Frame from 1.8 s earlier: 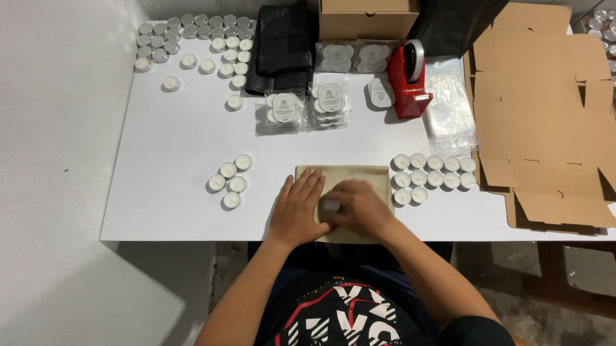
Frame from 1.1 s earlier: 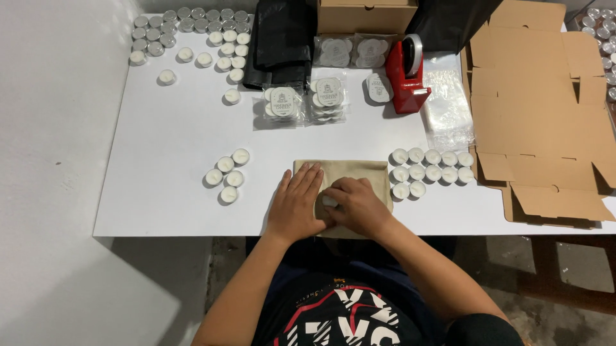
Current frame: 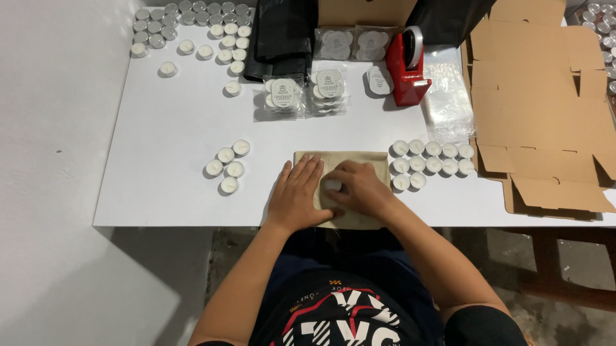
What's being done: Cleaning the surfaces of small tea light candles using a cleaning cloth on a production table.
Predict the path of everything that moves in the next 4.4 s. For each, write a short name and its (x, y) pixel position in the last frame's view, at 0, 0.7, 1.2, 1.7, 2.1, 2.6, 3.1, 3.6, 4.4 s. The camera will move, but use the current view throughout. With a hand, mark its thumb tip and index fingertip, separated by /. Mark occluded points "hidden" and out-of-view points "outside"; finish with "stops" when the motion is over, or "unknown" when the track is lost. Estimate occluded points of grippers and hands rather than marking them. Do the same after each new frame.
white tea light candle: (332, 185) (331, 193) (332, 183) (334, 177) (333, 178) (330, 182) (331, 185) (331, 183) (333, 169)
right hand: (330, 193)/(327, 177) (330, 201)/(325, 185) (330, 191)/(327, 175) (330, 184)/(330, 168) (327, 186)/(332, 171) (327, 189)/(328, 175) (327, 193)/(327, 177) (327, 190)/(328, 176) (332, 173)/(329, 162)

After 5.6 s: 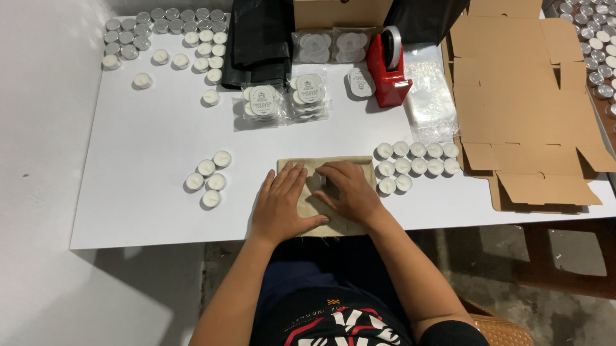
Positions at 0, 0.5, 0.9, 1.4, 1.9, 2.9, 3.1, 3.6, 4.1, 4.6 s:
white tea light candle: (323, 181) (322, 183) (324, 180) (324, 180) (325, 180) (327, 191) (327, 181) (392, 184) (423, 184) (419, 183)
right hand: (316, 192)/(317, 172) (318, 194)/(318, 176) (321, 180)/(317, 175) (323, 179)/(319, 174) (321, 183)/(318, 174) (323, 199)/(321, 185) (323, 190)/(322, 174) (384, 195)/(399, 170) (418, 189)/(432, 181) (416, 189)/(434, 184)

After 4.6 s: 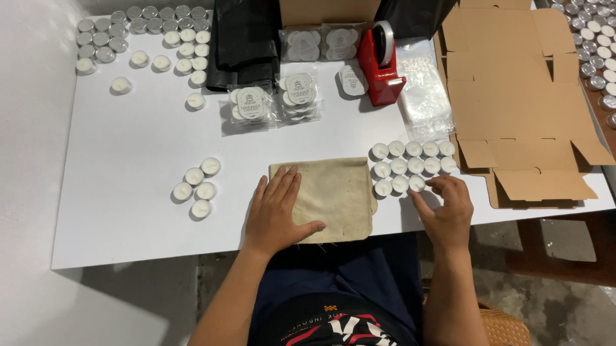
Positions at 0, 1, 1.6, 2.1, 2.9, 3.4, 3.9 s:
white tea light candle: (200, 209) (199, 207) (304, 196) (306, 199) (308, 183) (310, 196) (311, 197)
left hand: (328, 228)/(298, 177) (215, 198)/(194, 185) (318, 216)/(297, 172) (309, 224)/(295, 173) stops
right hand: (411, 190)/(430, 184) (326, 216)/(325, 205) (327, 202)/(326, 182) (306, 206)/(300, 189) (307, 193)/(307, 176) (308, 207)/(307, 188) (310, 207)/(309, 188)

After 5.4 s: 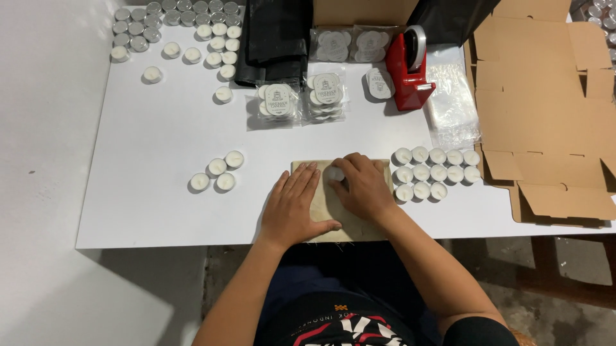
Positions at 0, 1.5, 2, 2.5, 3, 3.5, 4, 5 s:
white tea light candle: (335, 174) (338, 180) (336, 182) (339, 181) (336, 176) (337, 174) (337, 177) (333, 189)
right hand: (333, 184)/(334, 166) (331, 189)/(333, 174) (331, 190)/(331, 174) (330, 190)/(330, 171) (332, 183)/(332, 170) (335, 179)/(331, 169) (337, 177)/(331, 168) (328, 197)/(327, 179)

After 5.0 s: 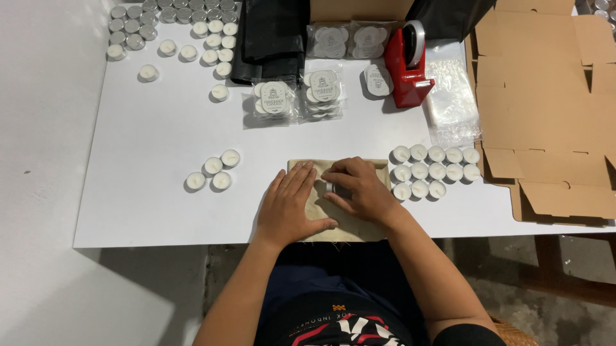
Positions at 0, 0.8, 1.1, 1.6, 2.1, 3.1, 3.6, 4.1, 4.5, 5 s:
white tea light candle: (330, 187) (322, 186) (325, 189) (328, 178) (328, 178) (333, 177) (327, 186) (325, 191) (334, 174) (335, 185)
right hand: (325, 195)/(324, 178) (316, 195)/(319, 178) (322, 198)/(316, 187) (326, 186)/(327, 170) (324, 186)/(324, 173) (326, 183)/(325, 169) (323, 193)/(325, 178) (321, 195)/(320, 188) (332, 181)/(330, 169) (333, 192)/(327, 177)

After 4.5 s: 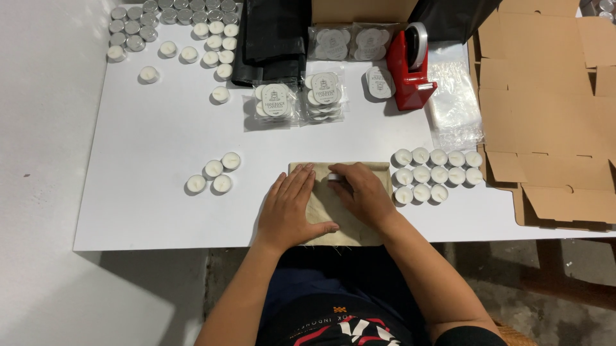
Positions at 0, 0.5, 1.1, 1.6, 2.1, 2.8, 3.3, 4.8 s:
white tea light candle: (335, 177) (336, 188) (339, 197) (339, 180) (336, 197) (335, 196) (339, 175) (457, 195)
left hand: (340, 228)/(313, 173) (339, 229)/(313, 173) (340, 229)/(313, 173) (340, 228)/(313, 173) (340, 229)/(313, 174) (340, 229)/(313, 173) (341, 229)/(314, 172) (282, 196)/(267, 174)
right hand: (333, 183)/(331, 172) (334, 195)/(328, 180) (334, 206)/(331, 193) (334, 188)/(334, 175) (327, 206)/(329, 192) (328, 205)/(329, 192) (334, 181)/(334, 168) (352, 223)/(351, 212)

